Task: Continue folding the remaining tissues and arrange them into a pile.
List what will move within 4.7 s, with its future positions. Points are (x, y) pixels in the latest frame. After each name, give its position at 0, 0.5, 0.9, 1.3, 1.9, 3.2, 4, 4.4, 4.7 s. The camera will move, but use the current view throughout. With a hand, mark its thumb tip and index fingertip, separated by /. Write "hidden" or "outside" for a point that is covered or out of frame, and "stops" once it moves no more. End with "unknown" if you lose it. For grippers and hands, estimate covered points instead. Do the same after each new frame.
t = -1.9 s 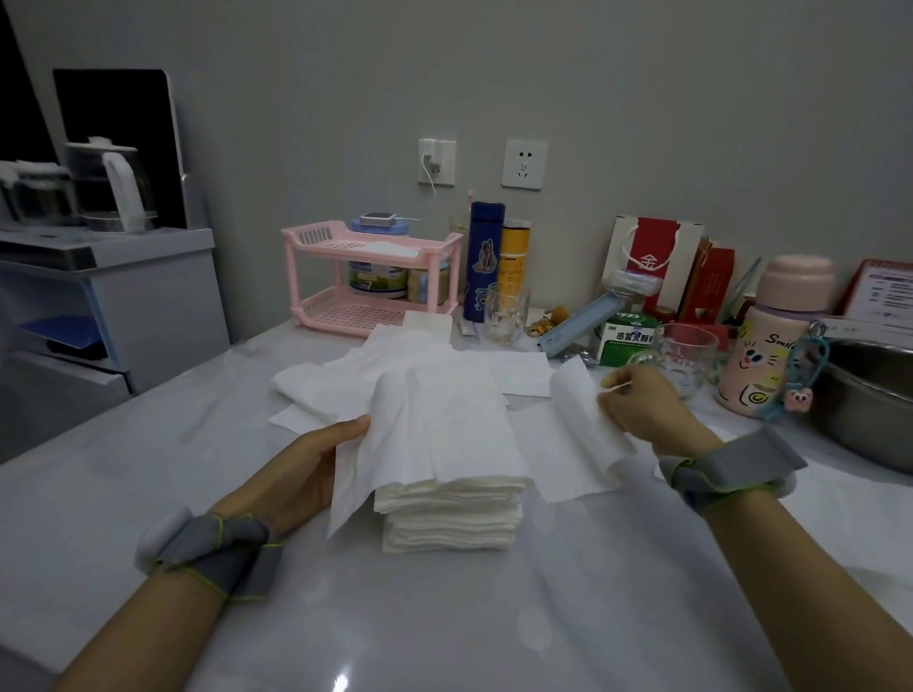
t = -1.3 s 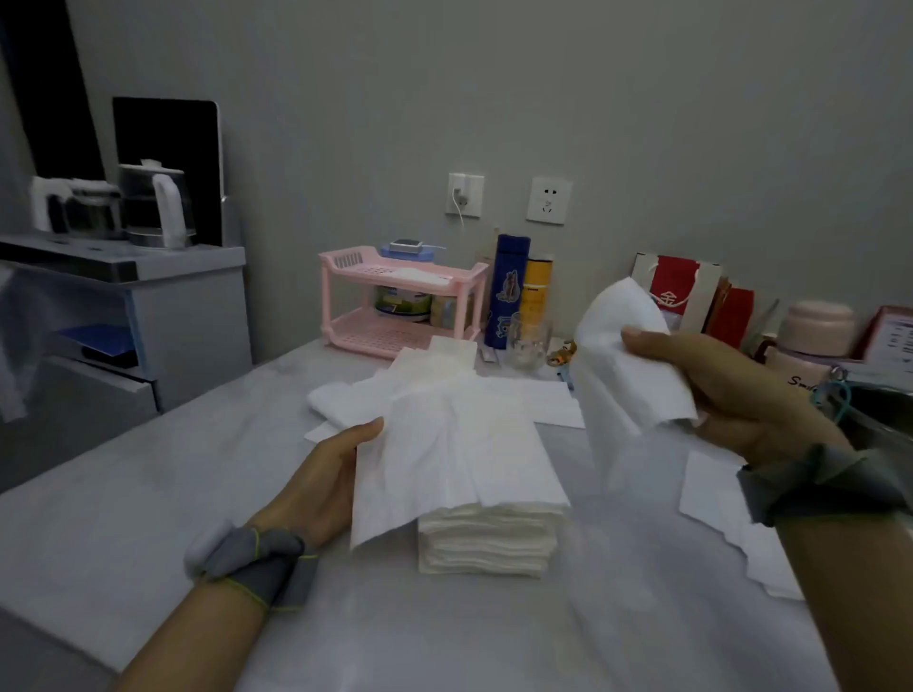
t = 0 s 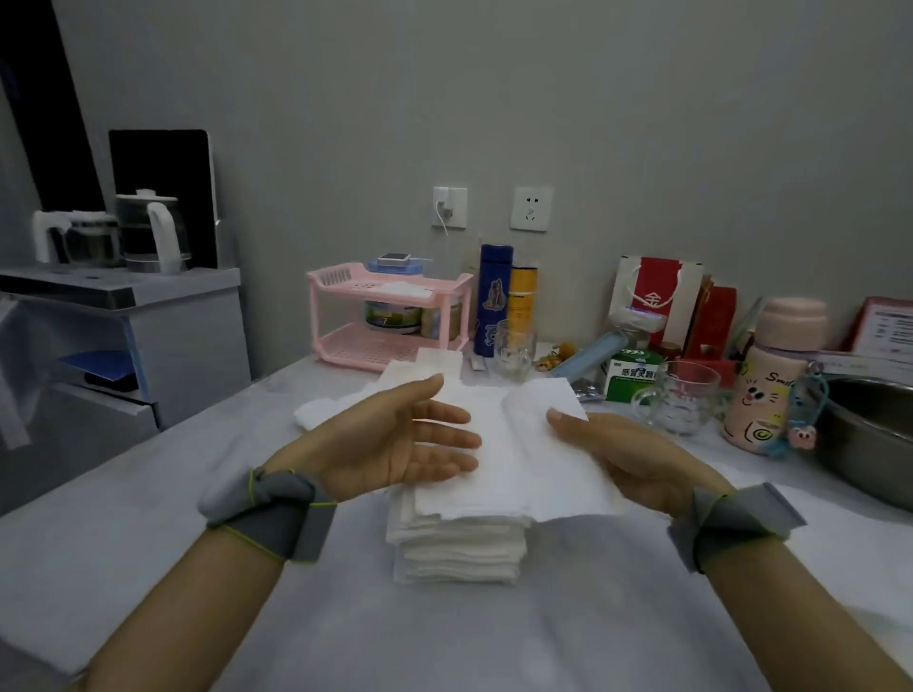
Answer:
white tissue: (539, 449) (539, 526) (539, 526) (539, 526) (539, 526) (539, 526) (540, 517) (551, 493) (562, 463)
white tissue: (827, 535) (827, 535) (736, 550) (693, 485) (485, 381) (408, 451) (463, 445) stops
left hand: (444, 378)/(473, 419) (389, 441)/(400, 441) (385, 440)/(398, 441) (380, 441)/(393, 444) (434, 353)/(482, 393) (368, 443)/(361, 452) (491, 526)/(508, 453) (483, 524)/(512, 469) (478, 518)/(508, 463)
right hand: (542, 417)/(535, 431) (666, 513)/(689, 490) (672, 478)/(674, 483) (695, 350)/(686, 351) (514, 337)/(517, 339) (468, 422)/(495, 401) (512, 444)/(507, 476) (522, 432)/(516, 443) (556, 372)/(532, 409)

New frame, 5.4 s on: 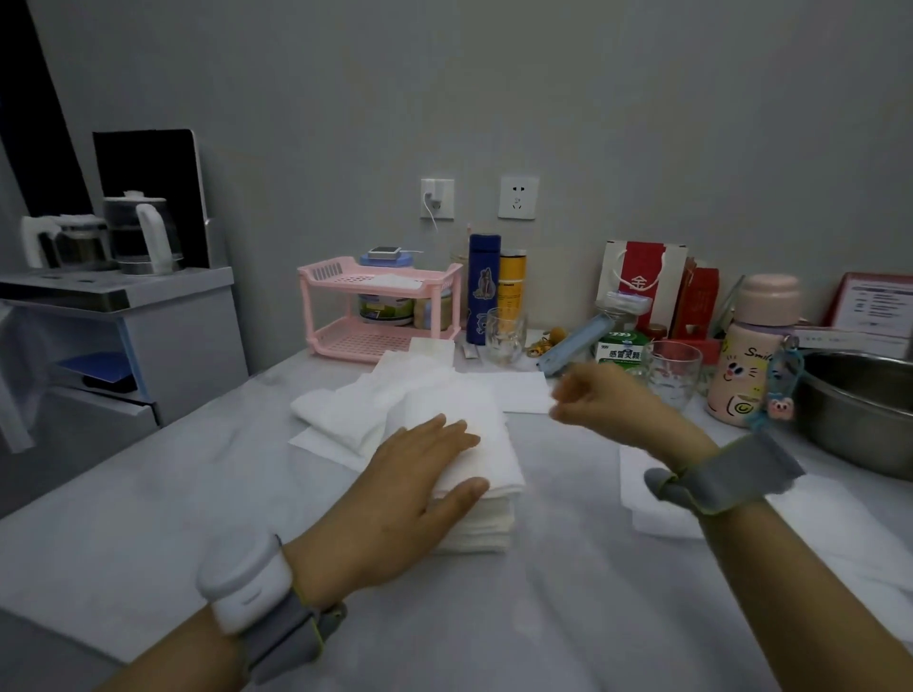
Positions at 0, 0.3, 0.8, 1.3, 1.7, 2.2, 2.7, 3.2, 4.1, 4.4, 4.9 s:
white tissue: (398, 417) (398, 417) (398, 417) (398, 417) (398, 417) (398, 417) (398, 417) (398, 417) (433, 390) (447, 420) (433, 445)
white tissue: (656, 492) (656, 492) (681, 470) (638, 401) (631, 385) (521, 400) (494, 424) (500, 472) (500, 472) (500, 472) hidden
left hand: (485, 483)/(492, 423) (481, 498)/(491, 442) (460, 452)/(477, 420) (464, 438)/(481, 408) (479, 401)/(483, 353) (459, 331)/(458, 327) (444, 387)/(440, 376) (369, 485)/(401, 579) (445, 444)/(443, 387) (457, 470)/(468, 418) (367, 373)/(386, 377)
right hand: (545, 407)/(546, 399) (613, 459)/(654, 446) (641, 404)/(642, 420) (630, 333)/(618, 331) (605, 326)/(581, 304) (557, 331)/(560, 330) (520, 398)/(538, 383) (433, 439)/(415, 421) (454, 422)/(439, 436) (518, 372)/(504, 345) (440, 435)/(418, 411)

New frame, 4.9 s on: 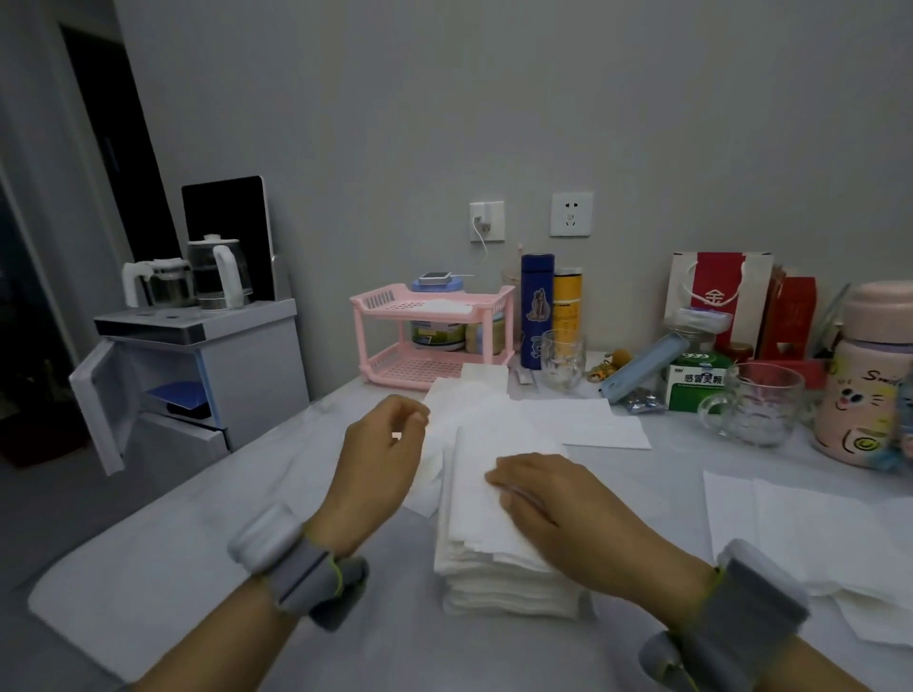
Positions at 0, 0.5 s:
left hand: (415, 411)/(436, 415) (438, 446)/(420, 416)

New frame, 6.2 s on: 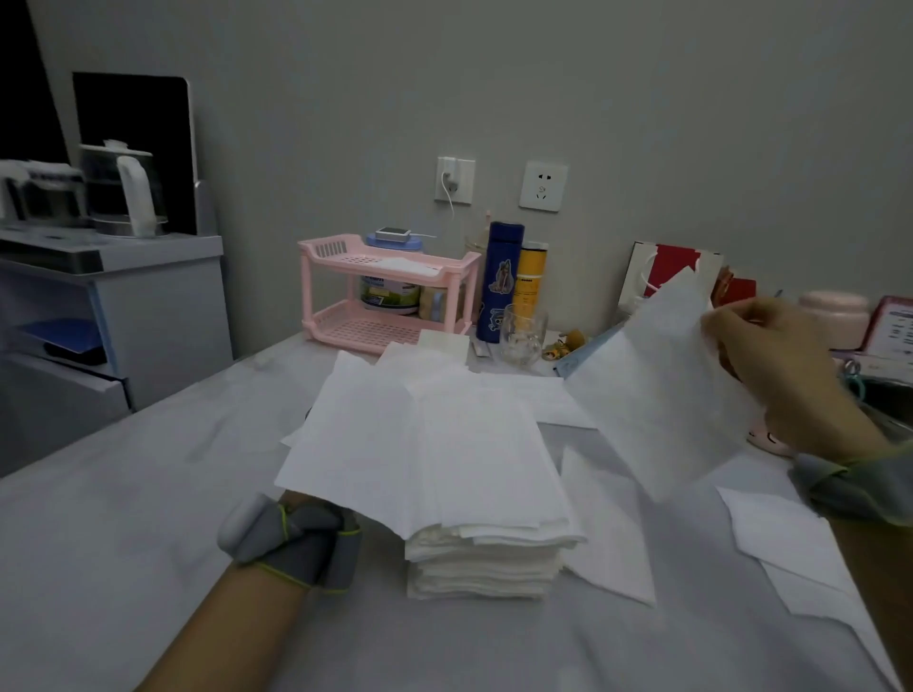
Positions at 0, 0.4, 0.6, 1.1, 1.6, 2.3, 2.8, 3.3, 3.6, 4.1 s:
white tissue: hidden hidden hidden (438, 436) (477, 449) (477, 449) (477, 449) (477, 449) hidden hidden
white tissue: (663, 385) (626, 404) (605, 415) (544, 446) (575, 439) (582, 487) stops
white tissue: (606, 525) (606, 525) (606, 525) (606, 525) (606, 525) (606, 525) (641, 503) hidden (707, 415) (432, 438)

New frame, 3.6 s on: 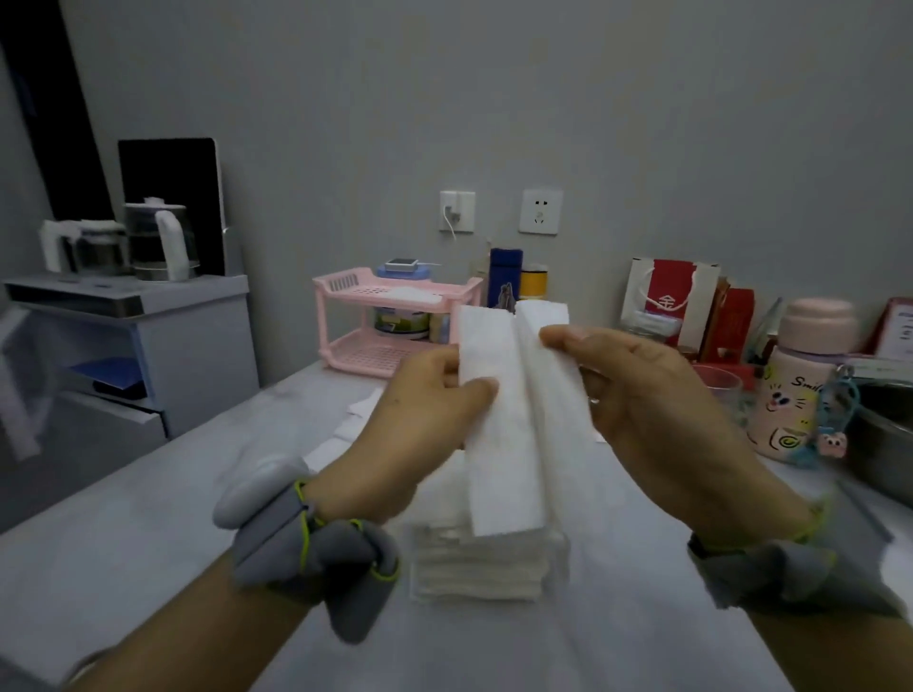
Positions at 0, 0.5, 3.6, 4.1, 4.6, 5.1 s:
white tissue: (521, 414) (409, 448) (396, 500) stops
white tissue: (757, 535) (757, 535) (759, 545) (670, 484) (647, 527) (616, 473)
left hand: (493, 369)/(511, 359) (355, 413)/(365, 419) (371, 473)/(389, 473) stops
right hand: (570, 333)/(542, 332) (476, 407)/(488, 396) (708, 497)/(722, 486) (638, 411)/(653, 420) (654, 527)/(664, 509) (639, 443)/(637, 452)

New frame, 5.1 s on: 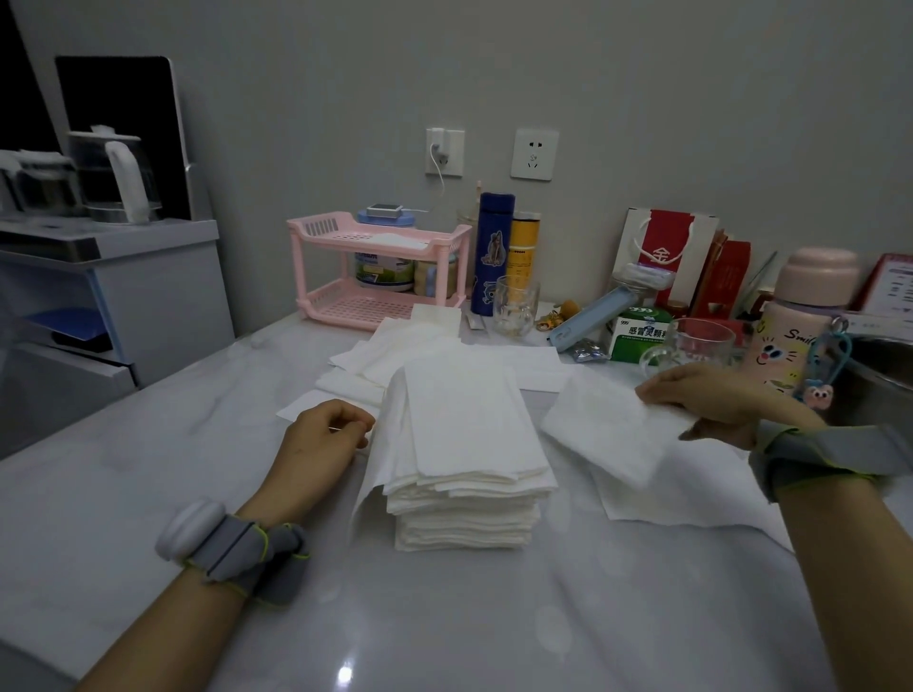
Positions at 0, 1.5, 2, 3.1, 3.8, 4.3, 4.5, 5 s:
white tissue: (611, 425) (531, 409) (603, 505) stops
white tissue: (685, 488) (685, 488) (685, 488) (685, 488) (738, 472) hidden (747, 357) (528, 361)
left hand: (352, 423)/(372, 424) (462, 375)/(433, 355) (344, 494)/(388, 559) (464, 463)/(482, 396) (458, 352)/(487, 342) (643, 293)/(624, 309) (547, 280)/(579, 284) (406, 321)/(415, 314)
right hand: (634, 395)/(631, 404) (574, 402)/(575, 364) (463, 427)/(438, 395) (574, 438)/(607, 440) (603, 439)/(602, 442) (585, 272)/(574, 285) (570, 255)/(539, 262) (499, 334)/(517, 319)

